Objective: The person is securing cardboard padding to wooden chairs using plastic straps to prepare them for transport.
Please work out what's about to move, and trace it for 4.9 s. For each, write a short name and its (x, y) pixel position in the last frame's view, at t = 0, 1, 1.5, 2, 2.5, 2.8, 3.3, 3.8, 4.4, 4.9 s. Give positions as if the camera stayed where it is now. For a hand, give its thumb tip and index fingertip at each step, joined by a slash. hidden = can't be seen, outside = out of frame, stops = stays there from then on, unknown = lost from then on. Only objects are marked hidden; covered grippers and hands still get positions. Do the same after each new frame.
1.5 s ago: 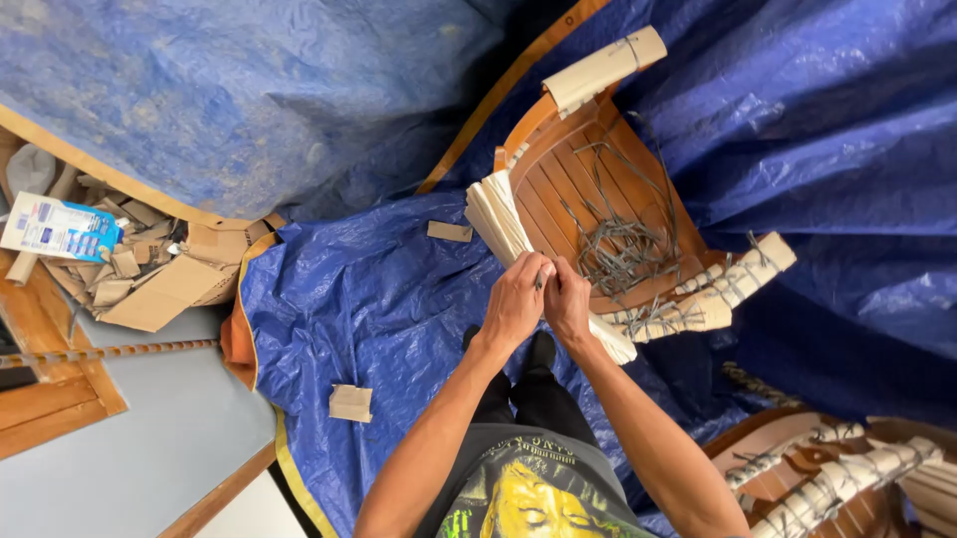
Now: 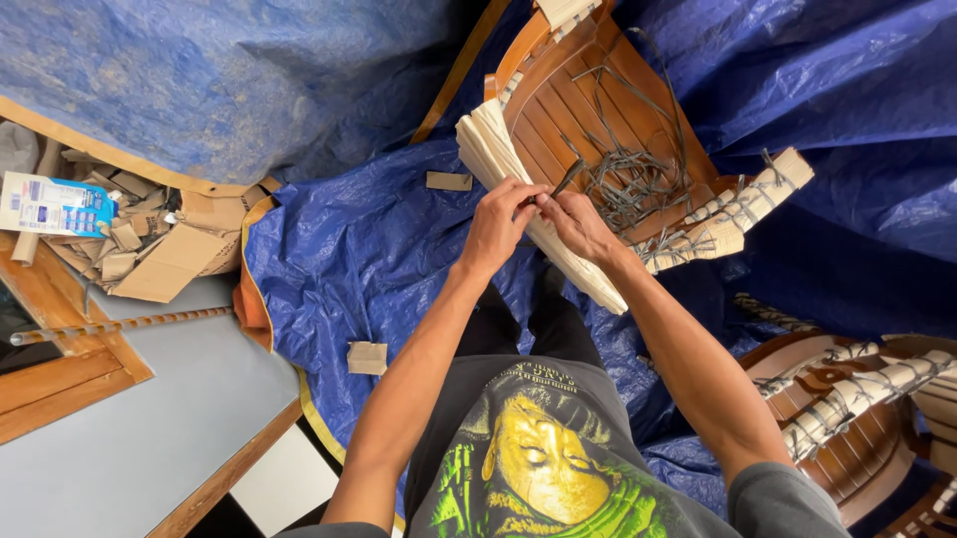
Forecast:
gray plastic strap: (538, 200) (525, 223) (524, 226) (528, 230) (521, 231) (529, 226) (544, 226) (538, 232) stops
left hand: (537, 209)/(546, 187) (518, 231)/(516, 228) (513, 219)/(508, 236) (516, 227)/(520, 233) (503, 230)/(508, 240) (505, 231)/(511, 229) (502, 231)/(521, 242) stops
right hand: (541, 196)/(543, 217) (528, 221)/(527, 229) (527, 234)/(530, 223) (532, 239)/(530, 229) (539, 229)/(544, 224) (550, 208)/(546, 219) (568, 197)/(563, 217) (549, 227)/(551, 229) (551, 215)/(549, 225) (552, 216)/(545, 224)

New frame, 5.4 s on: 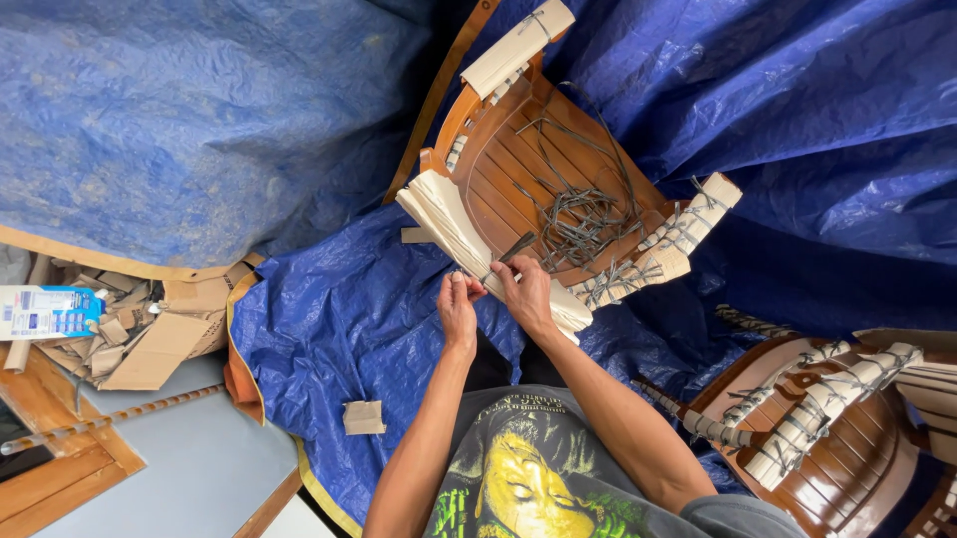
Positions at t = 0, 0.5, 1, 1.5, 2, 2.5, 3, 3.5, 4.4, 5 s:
left hand: (456, 273)/(471, 286) (454, 277)/(467, 282) (452, 278)/(466, 286) (488, 251)/(487, 249) (477, 266)/(472, 263) (480, 273)/(473, 266) (481, 271)/(476, 268) (478, 264)/(472, 265) (474, 252)/(467, 253) (474, 267)/(420, 248)
right hand: (495, 264)/(502, 266) (500, 261)/(500, 264) (499, 257)/(496, 268) (483, 261)/(484, 263) (487, 257)/(487, 272) (490, 255)/(494, 265) (487, 268)/(495, 268) (484, 267)/(490, 254) (498, 277)/(502, 273) (518, 289)/(526, 281)

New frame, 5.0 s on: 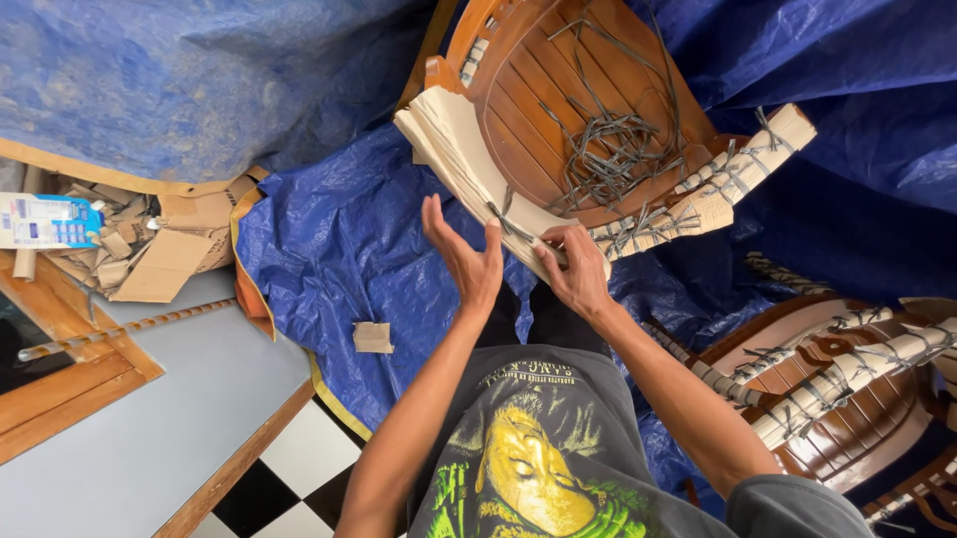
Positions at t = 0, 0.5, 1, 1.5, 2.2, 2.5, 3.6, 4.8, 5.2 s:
gray plastic strap: (504, 218) (507, 180) stops
gray plastic strap: (646, 63) (646, 63) (646, 63) (646, 63) (646, 63) (637, 93) hidden (502, 62) (511, 108)
left hand: (492, 221)/(433, 196) (487, 210)/(448, 191) (478, 192)/(426, 180) (472, 197)/(424, 185) (479, 191)/(423, 184) (481, 189)/(427, 182) (474, 184)/(429, 168) (412, 190)/(431, 186) (382, 205)/(401, 200)
right hand: (538, 249)/(547, 240) (583, 192)/(584, 193) (651, 137)/(659, 134) (624, 157)/(630, 154) (628, 123)/(640, 103) (632, 115)/(643, 104) unknown

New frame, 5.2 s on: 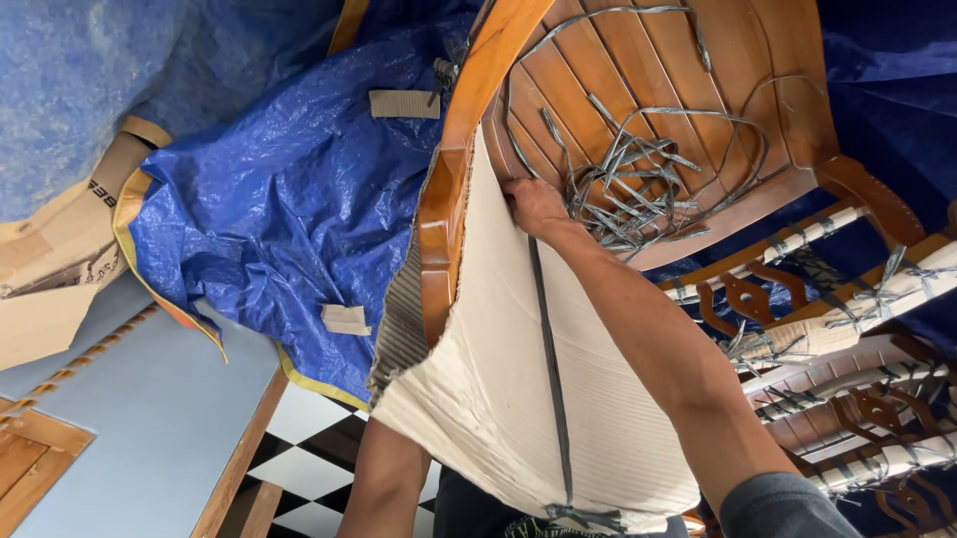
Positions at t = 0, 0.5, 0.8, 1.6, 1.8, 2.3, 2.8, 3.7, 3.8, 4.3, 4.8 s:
gray plastic strap: (510, 127) (506, 137) (508, 207) (459, 478) outside outside outside outside outside outside outside
left hand: (312, 263)/(339, 237) (376, 259)/(397, 234) (372, 267)/(390, 241) (363, 414)/(367, 399) (371, 437)/(371, 424) (399, 485)/(394, 479) (437, 452)/(427, 449) (457, 505)/(446, 518) (460, 506)/(447, 518) (443, 493)/(432, 486) (490, 406)/(488, 396)
right hand: (516, 203)/(499, 193) (517, 203)/(502, 195) (522, 200)/(521, 197) (537, 351)/(519, 335) (526, 362)/(509, 352) (478, 447)/(464, 445) (467, 458)/(447, 454) (473, 451)/(451, 440) (472, 448)/(455, 434) (452, 422)/(473, 410) (493, 406)/(492, 378)

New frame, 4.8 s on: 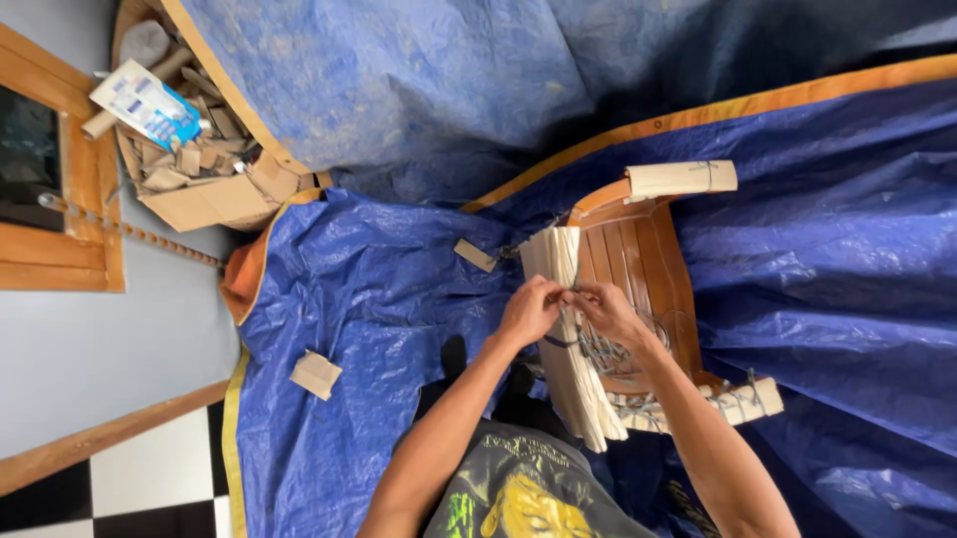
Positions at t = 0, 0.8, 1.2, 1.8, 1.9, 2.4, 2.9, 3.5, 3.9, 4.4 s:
gray plastic strap: (567, 294) (575, 289) (567, 280) (554, 272) (556, 270) (562, 263) (563, 266) (550, 267) (552, 267) (559, 265)
left hand: (563, 291)/(564, 287) (569, 289)/(557, 293) (562, 270)/(555, 292) (547, 264)/(547, 274) (545, 263)/(545, 272) (541, 259)/(538, 260) (524, 251)/(521, 254) (513, 258)/(507, 260) (512, 258)/(509, 261) (522, 260)/(520, 263)
right hand: (567, 289)/(563, 289) (588, 306)/(580, 294) (570, 294)/(574, 287) (563, 279)/(565, 272) (564, 275)/(566, 269) (574, 262)/(570, 261) (590, 263)/(576, 269) (574, 276)/(566, 268) (572, 279)/(571, 269) (580, 263)/(575, 265)

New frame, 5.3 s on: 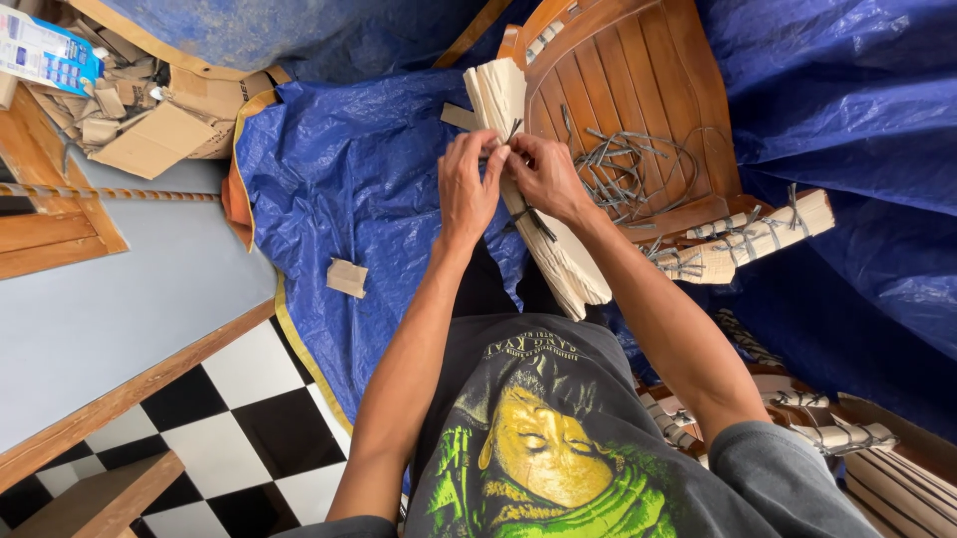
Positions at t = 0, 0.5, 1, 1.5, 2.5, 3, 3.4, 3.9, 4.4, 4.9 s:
gray plastic strap: hidden hidden hidden hidden hidden hidden hidden hidden (645, 147) (731, 107)
left hand: (505, 146)/(498, 141) (484, 149)/(486, 152) (503, 164)/(500, 156) (509, 158)/(501, 155) (512, 148)/(508, 142) (505, 142)/(500, 139) (506, 146)/(501, 127) (562, 203)/(503, 171) (556, 205)/(490, 187) (561, 202)/(497, 179)
right hand: (505, 153)/(508, 154) (504, 151)/(506, 161) (507, 161)/(515, 165) (513, 162)/(519, 149) (527, 157)/(534, 156) (532, 166)/(540, 168) (536, 167)/(542, 172) (634, 167)/(632, 170) (641, 153)/(653, 158) (730, 105)/(727, 97)

